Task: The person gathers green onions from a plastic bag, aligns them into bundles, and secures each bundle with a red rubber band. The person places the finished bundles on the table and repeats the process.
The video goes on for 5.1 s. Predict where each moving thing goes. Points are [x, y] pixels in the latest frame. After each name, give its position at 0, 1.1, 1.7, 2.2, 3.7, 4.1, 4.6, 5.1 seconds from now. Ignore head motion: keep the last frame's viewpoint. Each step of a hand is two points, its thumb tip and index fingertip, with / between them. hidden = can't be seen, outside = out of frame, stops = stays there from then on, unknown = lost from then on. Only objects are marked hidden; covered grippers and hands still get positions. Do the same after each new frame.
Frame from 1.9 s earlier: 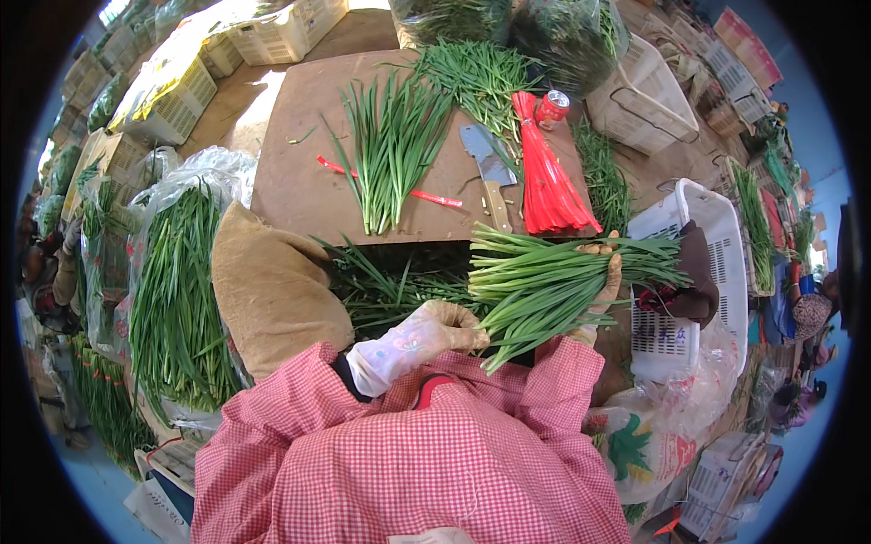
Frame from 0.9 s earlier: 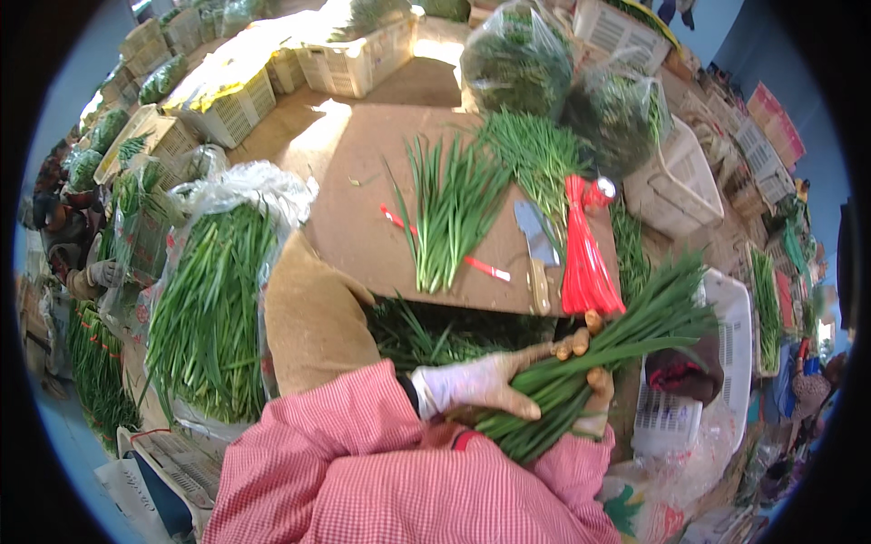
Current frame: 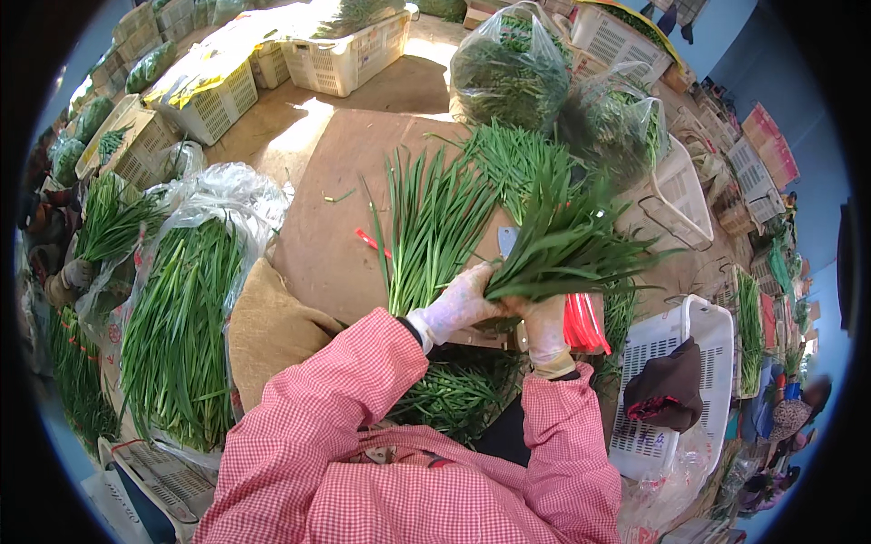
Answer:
bunch of green onions: [544, 261] [433, 236] [436, 239] [436, 241] [438, 240] [436, 242] [434, 234] [439, 235]
left hand: [514, 310]/[511, 269] [434, 247]/[404, 214] [416, 270]/[386, 239] [421, 278]/[392, 245] [438, 288]/[398, 243] [412, 260]/[380, 239] [443, 281]/[406, 230] [437, 283]/[406, 234]
right hand: [503, 287]/[524, 259] [429, 222]/[461, 218] [455, 311]/[462, 295] [451, 307]/[464, 295] [415, 408]/[414, 398] [469, 324]/[469, 316] [435, 330]/[430, 317] [422, 355]/[425, 352]

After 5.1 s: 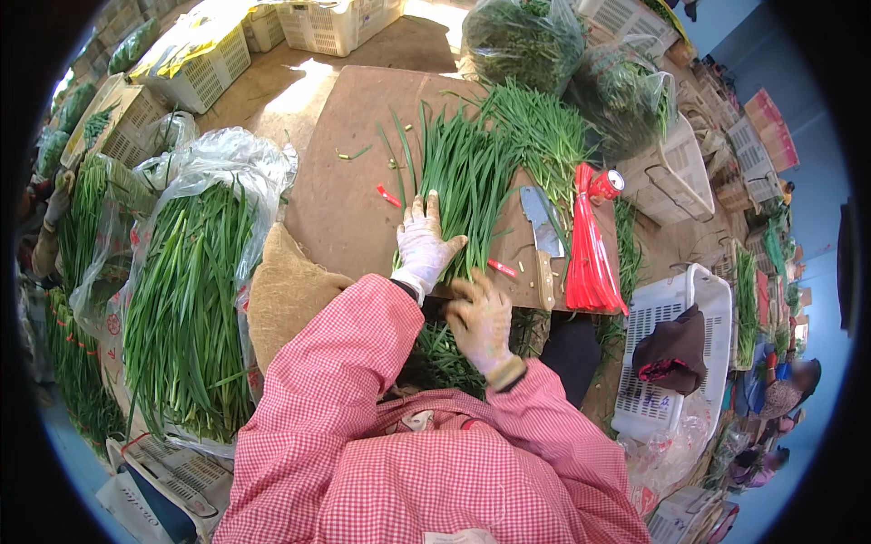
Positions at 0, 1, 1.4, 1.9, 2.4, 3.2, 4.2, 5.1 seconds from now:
left hand: [460, 242]/[428, 192] [455, 232]/[428, 192] [455, 232]/[429, 194] [459, 231]/[432, 192] [461, 231]/[433, 193] [438, 233]/[409, 207] [415, 231]/[377, 199] [173, 239]/[171, 224]
right hand: [450, 317]/[453, 313] [458, 265]/[472, 247] [461, 254]/[474, 250] [473, 242]/[472, 244] [478, 356]/[475, 358] [476, 271]/[486, 257] [480, 327]/[473, 319] [470, 351]/[463, 349]

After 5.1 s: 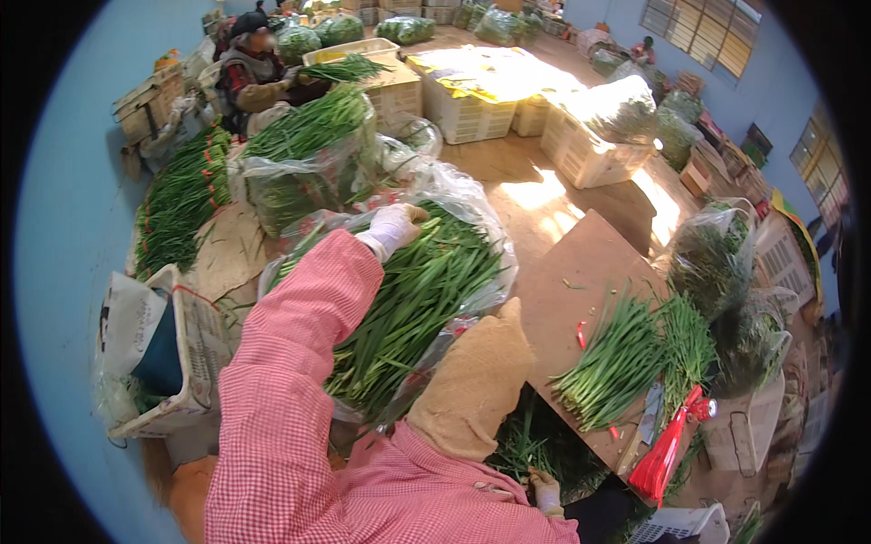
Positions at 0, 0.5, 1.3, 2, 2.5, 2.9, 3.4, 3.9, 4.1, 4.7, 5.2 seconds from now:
bunch of green onions: [401, 228] [387, 232] [392, 263] [375, 248] [609, 356] [532, 361] [379, 285] [367, 294] [373, 304] [380, 325] [396, 258]
left hand: [420, 230]/[422, 216] [417, 226]/[413, 213] [443, 284]/[432, 258] [413, 189]/[419, 173] [685, 395]/[715, 354] [544, 403]/[543, 324] [318, 373]/[309, 347] [326, 346]/[311, 313] [329, 357]/[325, 322] [338, 371]/[333, 335] [326, 337]/[301, 292]
right hand: [533, 473]/[528, 469] [531, 474]/[526, 471] [532, 469]/[526, 465] [529, 468]/[528, 465] [610, 374]/[642, 328] [541, 349]/[528, 311] [388, 288]/[346, 261] [356, 327]/[306, 273] [364, 333]/[326, 282] [367, 334]/[339, 308] [376, 279]/[371, 232]

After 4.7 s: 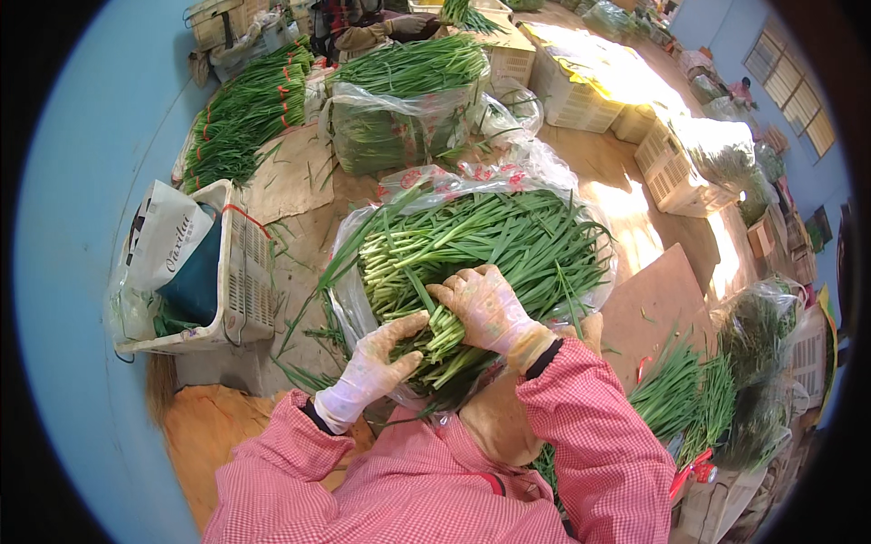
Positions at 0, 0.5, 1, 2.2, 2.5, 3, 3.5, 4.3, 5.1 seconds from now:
bunch of green onions: [476, 316] [537, 260] [544, 280] [549, 278] [556, 271] [622, 282] hidden [614, 454] [624, 372]
left hand: [418, 357]/[422, 314] [436, 332]/[418, 272] [557, 320]/[530, 247] [480, 291]/[463, 226] [483, 307]/[461, 239] [465, 334]/[468, 258] [538, 321]/[549, 229] [621, 449]/[623, 424] [619, 300]/[640, 279]
right hand: [458, 321]/[435, 285] [509, 277]/[514, 220] [517, 278]/[529, 222] [515, 289]/[529, 245] [523, 281]/[540, 245] [609, 269]/[640, 221] unknown

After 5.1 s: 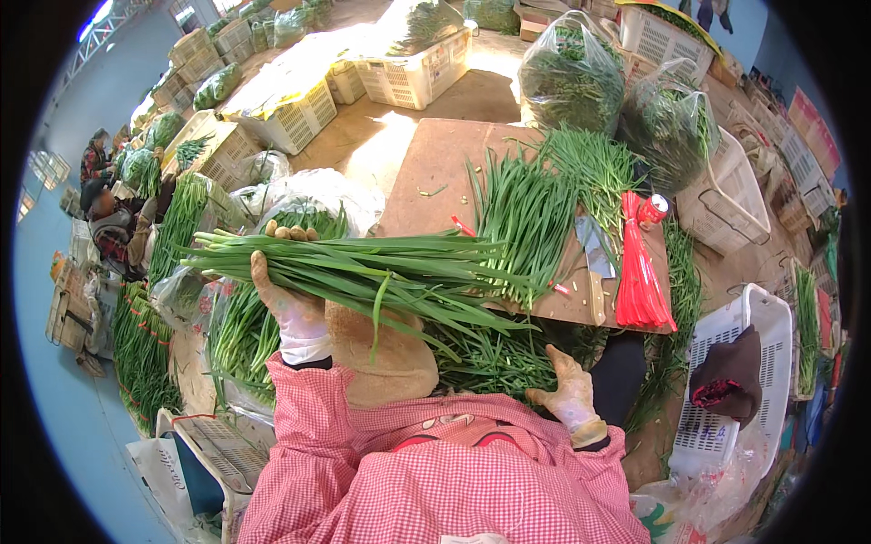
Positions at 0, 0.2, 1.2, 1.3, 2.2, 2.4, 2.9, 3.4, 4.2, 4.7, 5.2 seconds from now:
bunch of green onions: [351, 269] [350, 272] [353, 294] [342, 293] [296, 271] [292, 251] [385, 229] [408, 101] [360, 172] [350, 239] [331, 304]
left hand: [256, 255]/[270, 223] [256, 257]/[271, 225] [292, 275]/[308, 242] [294, 279]/[311, 246] [221, 277]/[227, 251] [240, 247]/[241, 218] [350, 253]/[345, 208] [366, 204]/[347, 165] [373, 162]/[375, 153] [311, 206]/[318, 198] [221, 276]/[226, 276]
right hand: [536, 383]/[555, 343] [551, 340]/[546, 321] [481, 348]/[465, 329] [435, 333]/[413, 308] [530, 384]/[532, 364] [388, 382]/[373, 340] [477, 164]/[452, 164] [369, 113]/[374, 97] [457, 194]/[469, 166] [430, 275]/[443, 233] [506, 368]/[514, 337]

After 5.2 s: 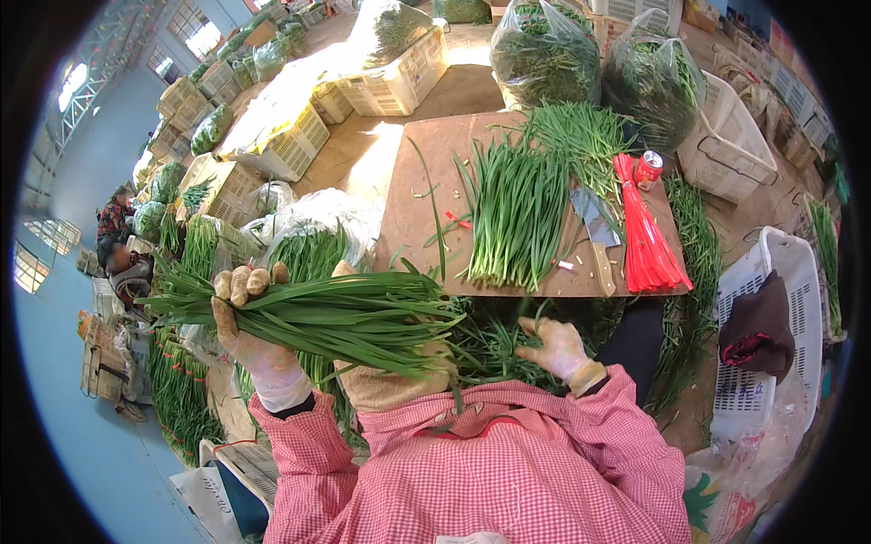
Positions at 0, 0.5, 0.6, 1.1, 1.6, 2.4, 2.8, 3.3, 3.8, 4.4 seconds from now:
bunch of green onions: [320, 313] [309, 335] [313, 335] [266, 358] [284, 341] [293, 360] [323, 338] [348, 329] [335, 330] [339, 327]
left hand: [220, 301]/[225, 301] [255, 339]/[272, 331] [286, 351]/[303, 351] [227, 355]/[242, 353] [184, 328]/[191, 334] [197, 335]/[204, 345] [230, 298]/[236, 301] [260, 308]/[270, 311] [250, 304]/[255, 301] [252, 287]/[258, 286]
right hand: [519, 354]/[524, 321] [430, 305]/[440, 303] [427, 311]/[429, 302] [496, 364]/[510, 358] [434, 326]/[426, 325] [453, 317]/[439, 296] [439, 363]/[430, 366] [521, 366]/[518, 368] [438, 336]/[427, 324] [425, 330]/[420, 330]

